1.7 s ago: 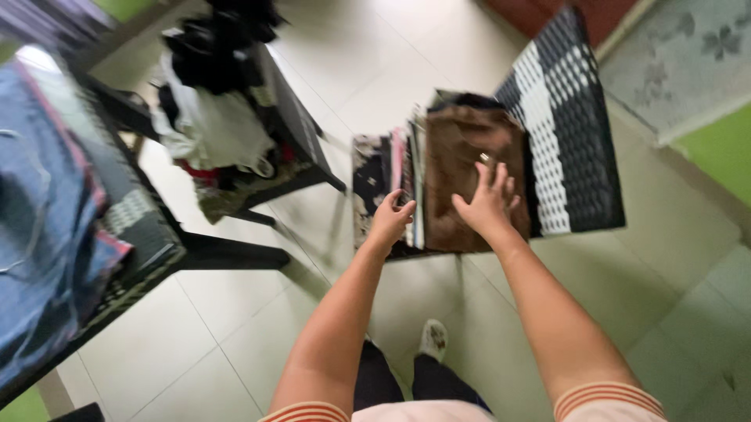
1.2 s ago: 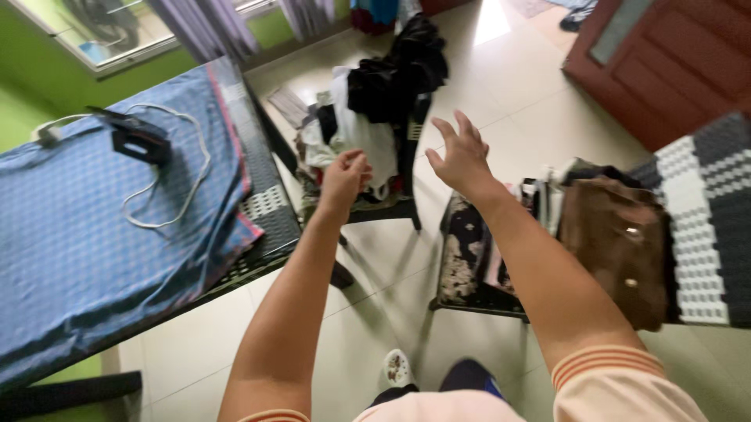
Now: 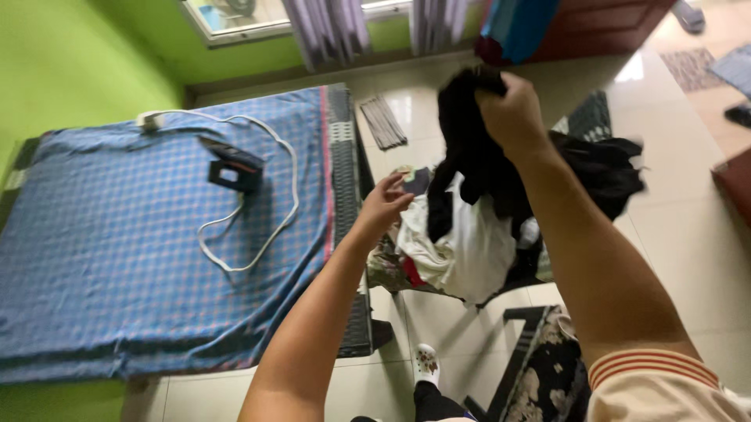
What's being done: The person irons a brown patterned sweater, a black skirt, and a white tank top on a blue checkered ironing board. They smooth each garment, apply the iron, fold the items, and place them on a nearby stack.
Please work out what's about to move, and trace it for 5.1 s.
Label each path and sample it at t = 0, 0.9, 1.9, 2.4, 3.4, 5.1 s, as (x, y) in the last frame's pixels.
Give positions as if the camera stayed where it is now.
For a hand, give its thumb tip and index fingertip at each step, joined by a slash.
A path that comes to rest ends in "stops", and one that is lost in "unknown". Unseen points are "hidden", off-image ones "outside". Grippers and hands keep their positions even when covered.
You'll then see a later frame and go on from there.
black pleated skirt: (475, 147) outside outside outside outside outside
left hand: (410, 197)/(403, 177) outside outside outside outside outside
right hand: (480, 86)/(479, 86) outside outside outside outside outside

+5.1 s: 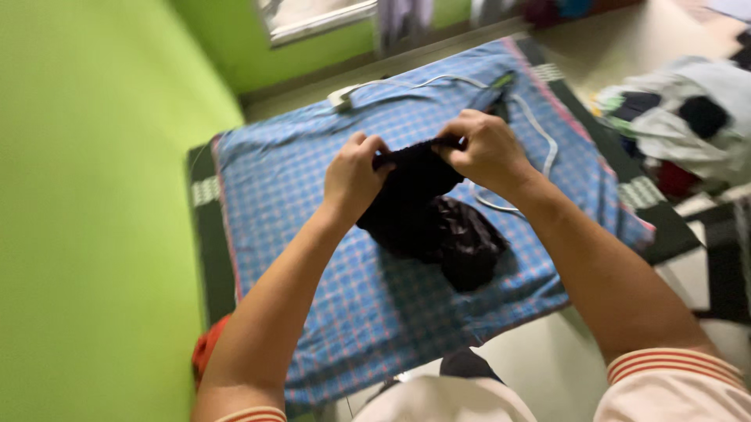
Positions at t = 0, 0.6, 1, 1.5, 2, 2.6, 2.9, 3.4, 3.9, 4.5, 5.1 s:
black pleated skirt: (425, 211) (665, 142) outside outside outside outside outside (383, 115) (384, 209) (379, 196) (379, 196)
left hand: (389, 163)/(383, 151) (594, 48)/(614, 35) outside outside outside outside outside (244, 26)/(251, 30) (256, 237)/(261, 229) (429, 165)/(426, 162) (488, 123)/(480, 128)
right hand: (443, 148)/(443, 137) outside unknown

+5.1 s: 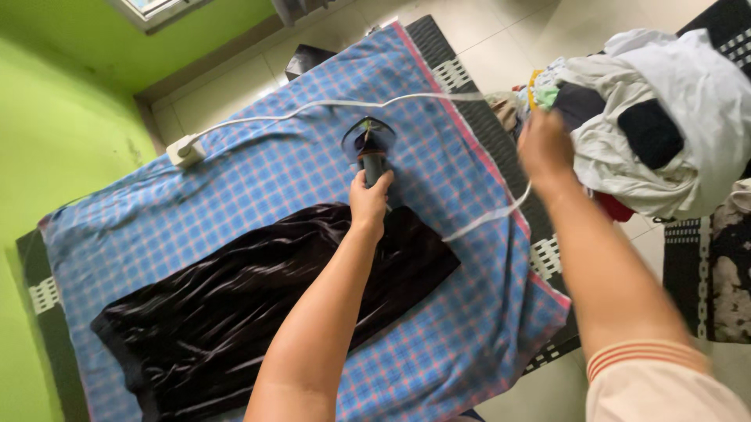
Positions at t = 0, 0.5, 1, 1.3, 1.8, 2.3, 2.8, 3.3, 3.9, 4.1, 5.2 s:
black pleated skirt: (264, 299) (264, 299) (264, 299) (264, 299) (235, 324) (188, 387) (66, 351) (223, 274) (435, 181) (468, 138) (163, 344)
dark clothes iron with white cord: (371, 147) (404, 146) (422, 125) stops
left hand: (392, 171)/(386, 171) (428, 167)/(420, 167) (271, 264)/(273, 257) (160, 375)/(143, 384) (156, 341)/(148, 340) (61, 312)/(79, 310) outside (97, 233)/(113, 196) outside outside (45, 305)/(46, 292)
right hand: (523, 122)/(529, 121) (493, 132)/(494, 124) (403, 227)/(401, 224) (283, 302)/(281, 299) (191, 375)/(191, 370) outside/(49, 385) outside outside unknown

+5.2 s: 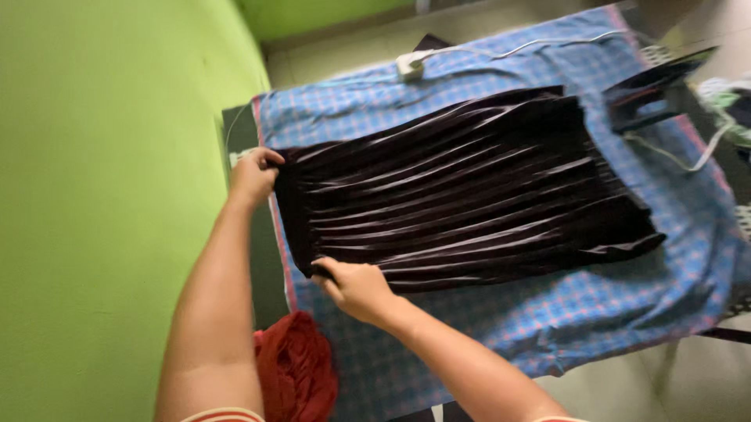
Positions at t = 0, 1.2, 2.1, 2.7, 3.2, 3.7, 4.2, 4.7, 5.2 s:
black pleated skirt: (458, 193) (451, 209) (440, 191) (443, 183) (447, 178) (437, 189) (457, 188) (446, 199) (463, 182)
left hand: (275, 169)/(278, 158) (300, 299)/(300, 299) (282, 259)/(276, 261) (326, 244)/(316, 225) (311, 186)/(303, 168) (290, 192)/(288, 185) (298, 220)/(298, 212) (307, 230)/(304, 219) (306, 228)/(300, 218)
right hand: (318, 279)/(318, 262) (614, 244)/(633, 251) (600, 146)/(592, 148) (524, 162)/(515, 144) (452, 114)/(437, 98) (484, 131)/(467, 121) (550, 130)/(548, 121) (519, 119)/(533, 99) (556, 67)/(559, 63)

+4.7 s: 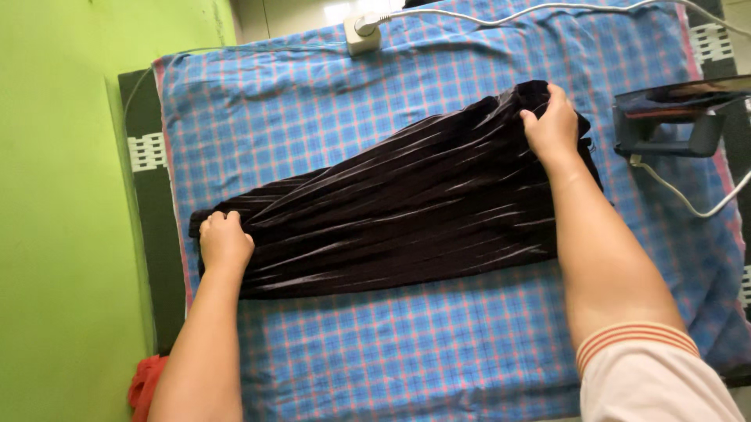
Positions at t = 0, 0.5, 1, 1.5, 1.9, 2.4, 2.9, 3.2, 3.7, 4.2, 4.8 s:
black pleated skirt: (411, 209) (431, 195) (426, 212) (426, 222) (419, 223) (419, 227) (419, 223) (419, 223) (418, 224) (407, 223) (407, 223)
left hand: (238, 231)/(235, 217) (237, 228)/(231, 215) (227, 228)/(229, 223) (225, 231)/(225, 206) (218, 242)/(219, 222) (252, 245)/(232, 232) (309, 219)/(278, 191) (333, 227)/(308, 197) (395, 235)/(370, 203) (318, 220)/(293, 196) (276, 235)/(255, 210)
right hand: (521, 115)/(547, 89) (586, 55)/(592, 49) (626, 189)/(636, 184) (500, 249)/(497, 225) (531, 231)/(522, 219) (596, 233)/(590, 213) (537, 159)/(558, 128) (551, 178)/(559, 156) (606, 193)/(615, 198) (475, 198)/(477, 169) (461, 189)/(471, 161)

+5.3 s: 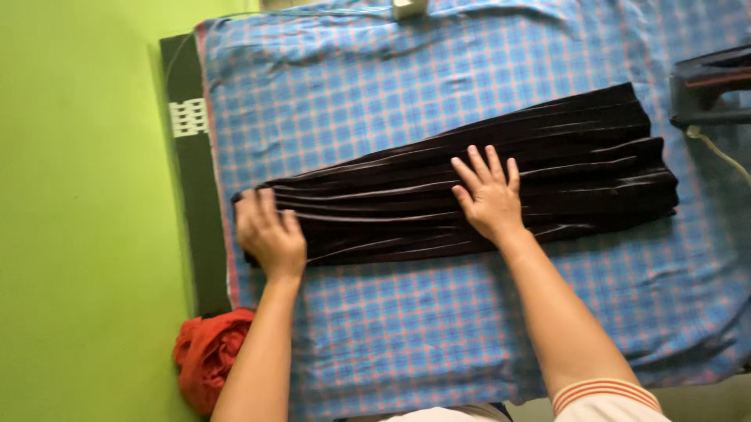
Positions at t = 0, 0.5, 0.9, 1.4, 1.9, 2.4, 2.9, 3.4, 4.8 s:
black pleated skirt: (452, 188) (462, 192) (477, 190) (520, 180) (527, 183) (485, 189) (502, 180) (504, 183) (551, 178)
left hand: (290, 211)/(261, 192) (273, 223)/(249, 217) (324, 231)/(308, 197) (390, 203)/(376, 193) (378, 200)/(373, 201) (317, 226)/(322, 208) (330, 210)/(337, 205) (384, 200)/(372, 197) (518, 171)/(482, 165)
right hand: (453, 188)/(457, 158) (274, 233)/(280, 192) (307, 226)/(329, 173) (538, 179)/(535, 150) (507, 192)/(507, 148) (316, 216)/(320, 169) (431, 188)/(439, 142) (495, 181)/(509, 151) (646, 171)/(643, 151)

